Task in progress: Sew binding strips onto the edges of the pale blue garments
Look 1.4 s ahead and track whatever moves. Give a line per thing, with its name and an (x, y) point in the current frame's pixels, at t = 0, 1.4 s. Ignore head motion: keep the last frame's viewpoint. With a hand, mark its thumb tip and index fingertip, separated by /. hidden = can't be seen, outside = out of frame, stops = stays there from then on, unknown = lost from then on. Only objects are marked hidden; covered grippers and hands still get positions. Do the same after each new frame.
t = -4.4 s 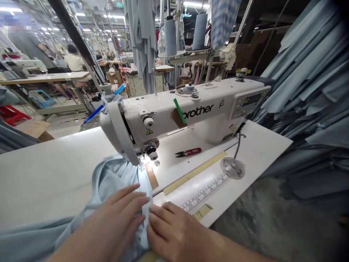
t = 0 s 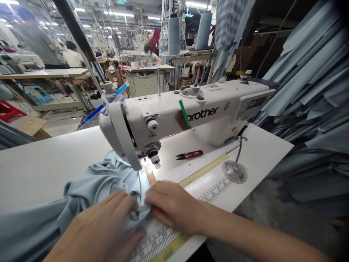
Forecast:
right hand: (149, 205)/(146, 207) (147, 215)/(145, 215)

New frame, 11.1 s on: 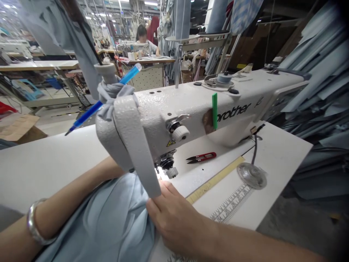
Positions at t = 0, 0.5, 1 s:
pale blue garment: (112, 218) (115, 220) outside

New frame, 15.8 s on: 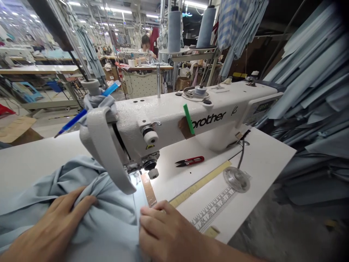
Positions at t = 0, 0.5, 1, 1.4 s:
pale blue garment: (95, 202) (72, 189) (74, 211) (75, 213)
right hand: (143, 233)/(142, 237) (141, 210)/(140, 214) (147, 256)/(143, 252) outside/(147, 256)

